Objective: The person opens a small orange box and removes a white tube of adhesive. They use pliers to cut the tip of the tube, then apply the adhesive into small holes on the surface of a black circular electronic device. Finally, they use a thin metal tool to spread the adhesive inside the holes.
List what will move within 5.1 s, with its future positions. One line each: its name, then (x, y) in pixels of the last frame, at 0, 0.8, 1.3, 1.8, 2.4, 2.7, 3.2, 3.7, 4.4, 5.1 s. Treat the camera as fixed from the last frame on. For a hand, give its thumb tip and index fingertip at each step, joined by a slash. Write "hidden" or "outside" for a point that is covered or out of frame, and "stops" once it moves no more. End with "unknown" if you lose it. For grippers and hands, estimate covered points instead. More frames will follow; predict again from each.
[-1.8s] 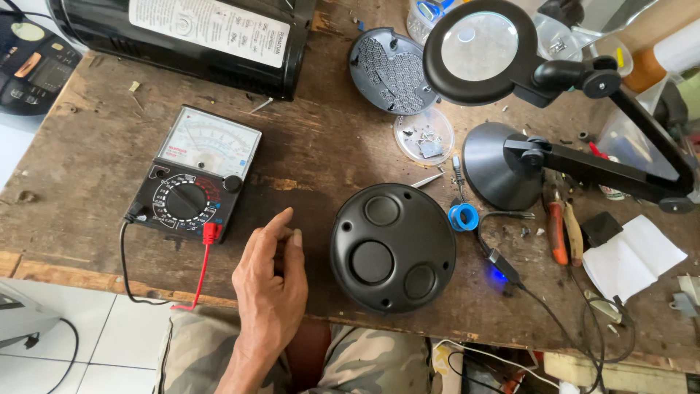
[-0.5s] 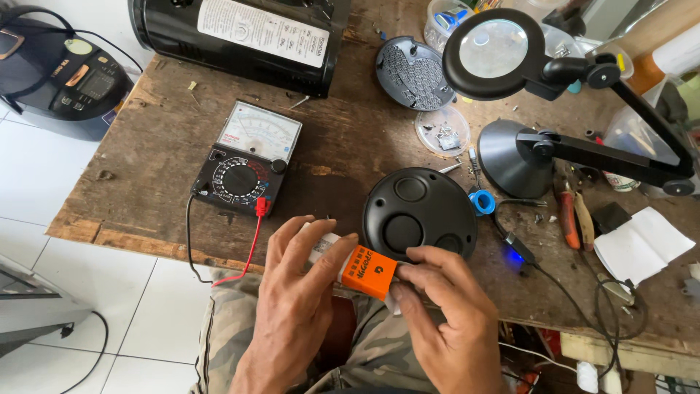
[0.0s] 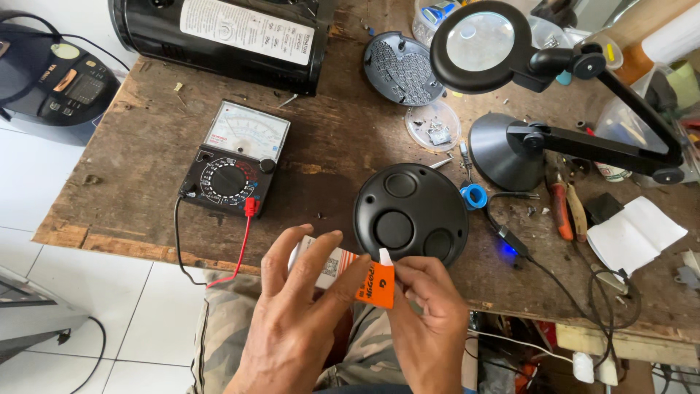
small orange and white box: (346, 273) (356, 295) (359, 297) (361, 301) (365, 297) (368, 298) (355, 269) (320, 161) (305, 163) (305, 163)
white adhesive tube: hidden hidden hidden hidden hidden hidden (426, 273) (488, 286) (459, 299) (392, 339)
small white tube cap: hidden hidden hidden hidden hidden hidden (470, 271) (514, 253) (473, 261) (388, 292)
left hand: (337, 283)/(362, 262) (347, 297)/(367, 281) (344, 293)/(370, 283) (346, 298)/(370, 286) (362, 304)/(382, 291) (357, 305)/(382, 290) (331, 268)/(352, 253) (331, 180)/(300, 160) (353, 213)/(336, 179) (393, 302)/(401, 288)
right hand: (383, 282)/(376, 270) (391, 286)/(388, 278) (395, 293)/(395, 287) (393, 298)/(396, 300) (403, 302)/(406, 300) (407, 305)/(408, 292) (477, 282)/(472, 260) (522, 254)/(513, 250) (484, 268)/(466, 242) (398, 291)/(401, 287)

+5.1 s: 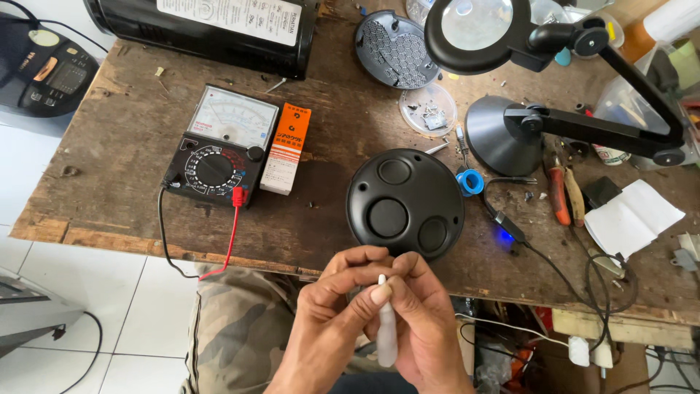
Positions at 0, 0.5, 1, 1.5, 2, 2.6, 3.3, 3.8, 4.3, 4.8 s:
white adhesive tube: (386, 328) (384, 302) (390, 296) (396, 278) (410, 314) (410, 327) (427, 316) (437, 331) (399, 334) (400, 325)
small white tube cap: (382, 281) (375, 274) (389, 265) (412, 271) (445, 312) (445, 321) (466, 303) (474, 308) (441, 299) (429, 305)
left hand: (386, 291)/(394, 276) (385, 287)/(407, 289) (390, 271)/(420, 272) (400, 284)/(412, 239) (404, 302)/(380, 333) (404, 313)/(377, 342) (426, 332)/(434, 297) (431, 330)/(422, 350) (400, 302)/(428, 327) (418, 353)/(431, 332)
right hand: (392, 280)/(395, 276) (377, 311)/(355, 272) (387, 301)/(365, 257) (393, 282)/(390, 257) (420, 285)/(421, 328) (417, 289)/(407, 333) (443, 273)/(452, 327) (438, 280)/(462, 330) (426, 315)/(409, 310) (419, 315)/(394, 316)

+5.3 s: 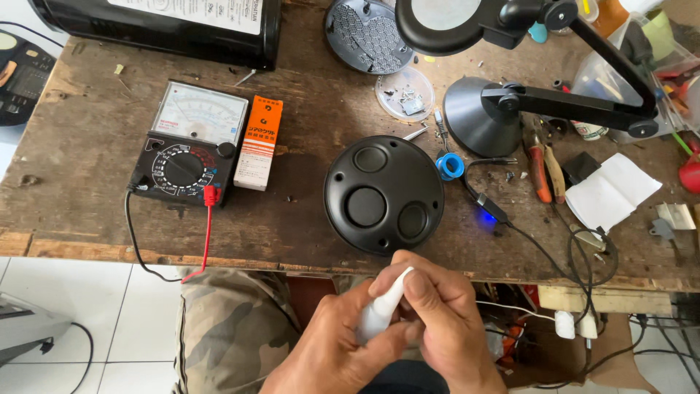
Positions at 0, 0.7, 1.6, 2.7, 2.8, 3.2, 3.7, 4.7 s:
white adhesive tube: (378, 312) (376, 311) (336, 275) (306, 270) (305, 267) (301, 263) (299, 280) (308, 287)
small white tube cap: (402, 278) (398, 278) (450, 218) stops
red-handled cutting pliers: (544, 167) (544, 167) (544, 167) (545, 153) (549, 151) (581, 184) (383, 298) (378, 289)
left hand: (417, 330)/(414, 309) (396, 325)/(394, 296) (349, 277)/(363, 251) (308, 266)/(324, 283) (307, 264)/(322, 284) (300, 264)/(305, 293) (312, 284)/(327, 277) (322, 281)/(323, 297)
right hand: (413, 277)/(376, 297) (388, 290)/(376, 286) (455, 220)/(468, 197) (537, 158)/(557, 168) (544, 151)/(561, 164) (574, 188)/(569, 177) (383, 317)/(391, 294) (381, 296)/(370, 278)

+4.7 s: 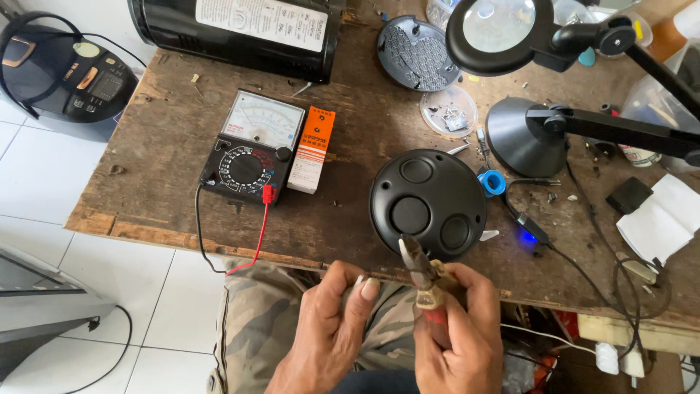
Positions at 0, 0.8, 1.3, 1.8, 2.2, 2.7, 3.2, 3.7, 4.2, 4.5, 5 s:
white adhesive tube: (354, 288) (364, 288) (363, 292) (354, 294) (365, 284) (373, 284) (383, 294) (382, 310) (380, 278) (368, 274) (357, 267)
red-handled cutting pliers: (430, 291) (424, 300) (411, 310) (420, 296) (429, 295) (433, 292) (430, 308) (439, 312) (472, 294) (534, 281) (555, 233)
left hand: (369, 283)/(366, 299) (368, 290)/(374, 282) (378, 301)/(374, 294) (381, 280)/(381, 294) (379, 282)/(370, 281) (381, 286)/(388, 279) (399, 302)/(394, 295) (428, 293)/(417, 307) (395, 275)/(385, 282) (386, 271)/(384, 271) (371, 263)/(376, 262)
right hand: (423, 303)/(415, 284) (445, 321)/(423, 297) (431, 336)/(413, 312) (397, 323)/(401, 296) (410, 311)/(403, 285) (438, 309)/(429, 289) (446, 337)/(427, 311) (421, 307)/(435, 281) (437, 320)/(441, 287) (493, 302)/(493, 276) (537, 244)/(556, 251)

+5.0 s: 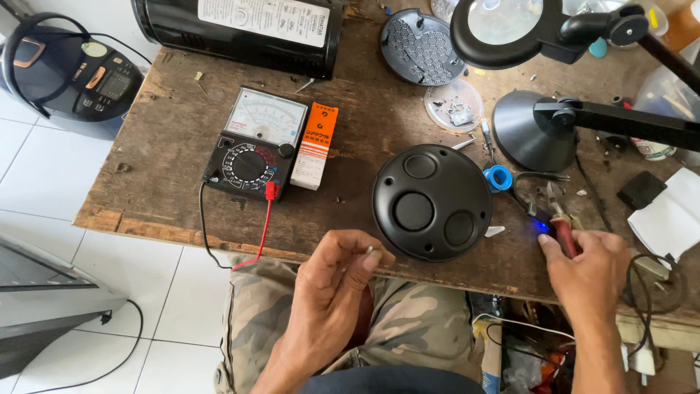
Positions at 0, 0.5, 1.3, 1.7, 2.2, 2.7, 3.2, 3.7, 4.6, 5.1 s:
white adhesive tube: (359, 260) (392, 292) (306, 229) (330, 222) (420, 253) (477, 260) (538, 209) (493, 142) (487, 145) (487, 145)
curved black plastic strip: hidden (309, 207) (309, 207) (309, 207) (309, 207) (345, 215) (340, 211) (333, 206) (352, 224) (348, 218)
left hand: (372, 257)/(378, 255) (393, 277)/(390, 280) (265, 288)/(265, 270) (267, 291)/(264, 271) (312, 266)/(308, 246) (361, 231)/(344, 207) (338, 232)/(331, 205) (331, 217)/(333, 205) (354, 232)/(346, 199) (352, 210)/(352, 195)
right hand: (544, 238)/(564, 245) (412, 300)/(407, 264) (327, 234)/(301, 222) (334, 228)/(326, 210) (417, 271)/(415, 234) (468, 266)/(469, 239) (530, 211)/(547, 194) (486, 149)/(492, 135) (423, 259)/(437, 227) (397, 251)/(411, 225)

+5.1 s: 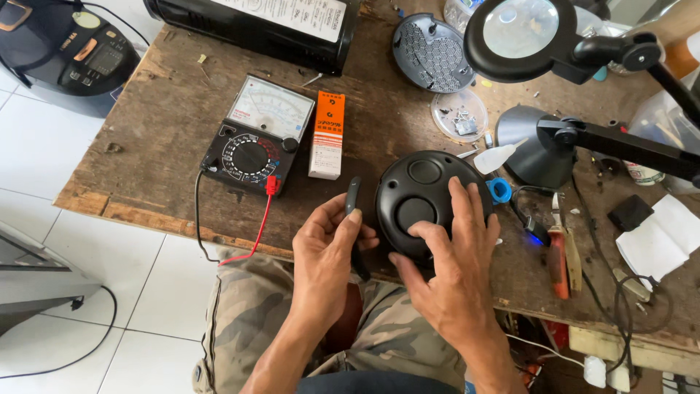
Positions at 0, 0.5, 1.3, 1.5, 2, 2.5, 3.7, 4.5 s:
curved black plastic strip: (352, 222) (362, 233) (363, 237) (368, 229) (379, 222) stops
left hand: (355, 214)/(355, 198) (355, 216)/(366, 208) (363, 221)/(359, 221) (370, 222)/(363, 220) (381, 231)/(382, 227) (382, 234)/(385, 210) (385, 225)/(386, 209) (389, 243)/(384, 206)
right hand: (397, 258)/(413, 233) (398, 257)/(419, 243) (402, 259)/(425, 245) (404, 260)/(427, 246) (405, 261)/(426, 246) (404, 262)/(427, 249) stops

